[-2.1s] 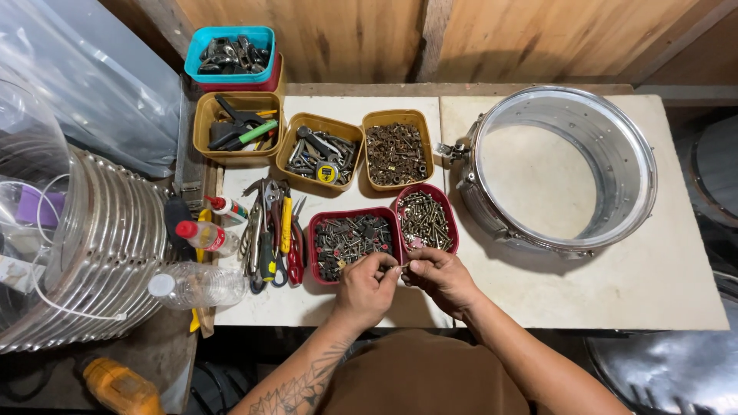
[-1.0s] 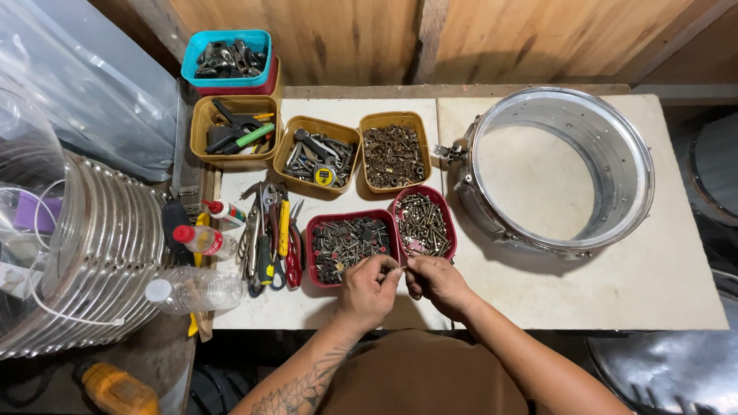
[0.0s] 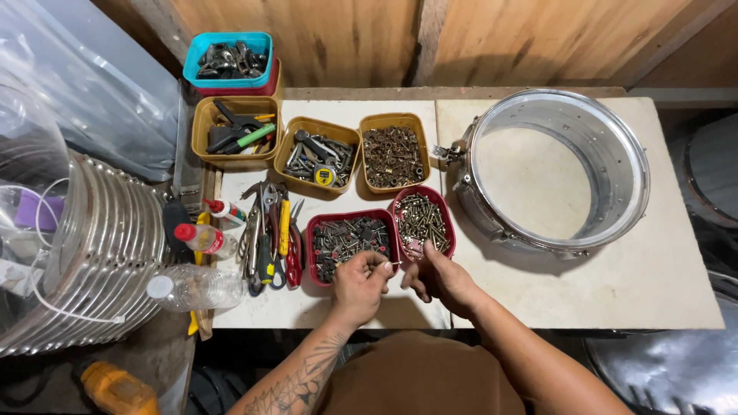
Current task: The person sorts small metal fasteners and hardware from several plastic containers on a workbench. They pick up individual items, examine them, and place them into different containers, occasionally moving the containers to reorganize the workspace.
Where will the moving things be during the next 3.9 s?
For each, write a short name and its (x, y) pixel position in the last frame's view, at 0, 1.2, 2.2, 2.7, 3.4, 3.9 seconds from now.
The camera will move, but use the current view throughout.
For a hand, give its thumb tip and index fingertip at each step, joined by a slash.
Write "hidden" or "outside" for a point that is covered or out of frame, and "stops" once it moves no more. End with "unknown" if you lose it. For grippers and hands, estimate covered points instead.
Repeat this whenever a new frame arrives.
long silver screw: (395, 264) (399, 273) (407, 293) (421, 294) (433, 282) (494, 276)
small dark metal bracket: hidden (383, 278) (424, 271) (443, 268) stops
left hand: (388, 265)/(390, 264) (401, 277)/(402, 268) (408, 297)/(404, 293) (416, 300)/(423, 280) (401, 286)/(407, 250) (338, 271)/(338, 264)
right hand: (430, 239)/(402, 269) (408, 267)/(408, 275) (414, 290)/(414, 290) (430, 290)/(430, 294) (445, 279)/(445, 282) (503, 278)/(504, 281)

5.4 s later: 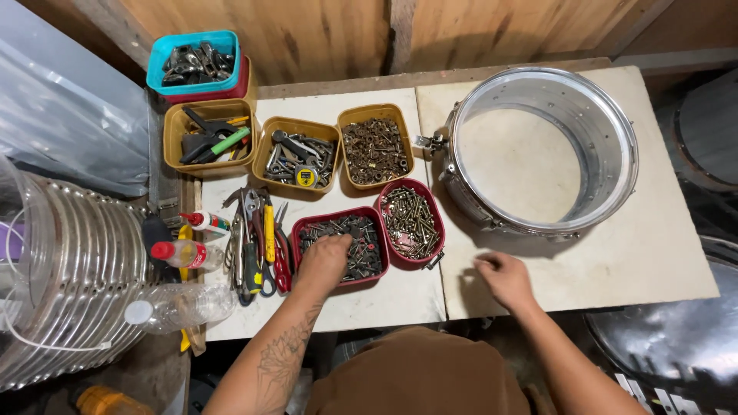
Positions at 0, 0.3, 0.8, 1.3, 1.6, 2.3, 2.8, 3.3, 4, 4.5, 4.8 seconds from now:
left hand: (343, 253)/(349, 251) (339, 251)/(344, 234) (337, 260)/(335, 243) (329, 256)/(322, 232) (330, 261)/(326, 237) (406, 254)/(402, 240) (418, 258)/(423, 250) (410, 256)/(407, 248) (409, 259)/(408, 253) (409, 260)/(410, 256) (403, 257)/(408, 250)
right hand: (474, 261)/(476, 256) (414, 249)/(414, 242) (407, 238)/(412, 242) (405, 237)/(401, 230) (401, 238)/(404, 229) (428, 253)/(428, 234) (428, 256)/(430, 239) (421, 257)/(424, 240) (419, 261)/(422, 239) (422, 255)/(420, 240) (422, 253)/(422, 238)

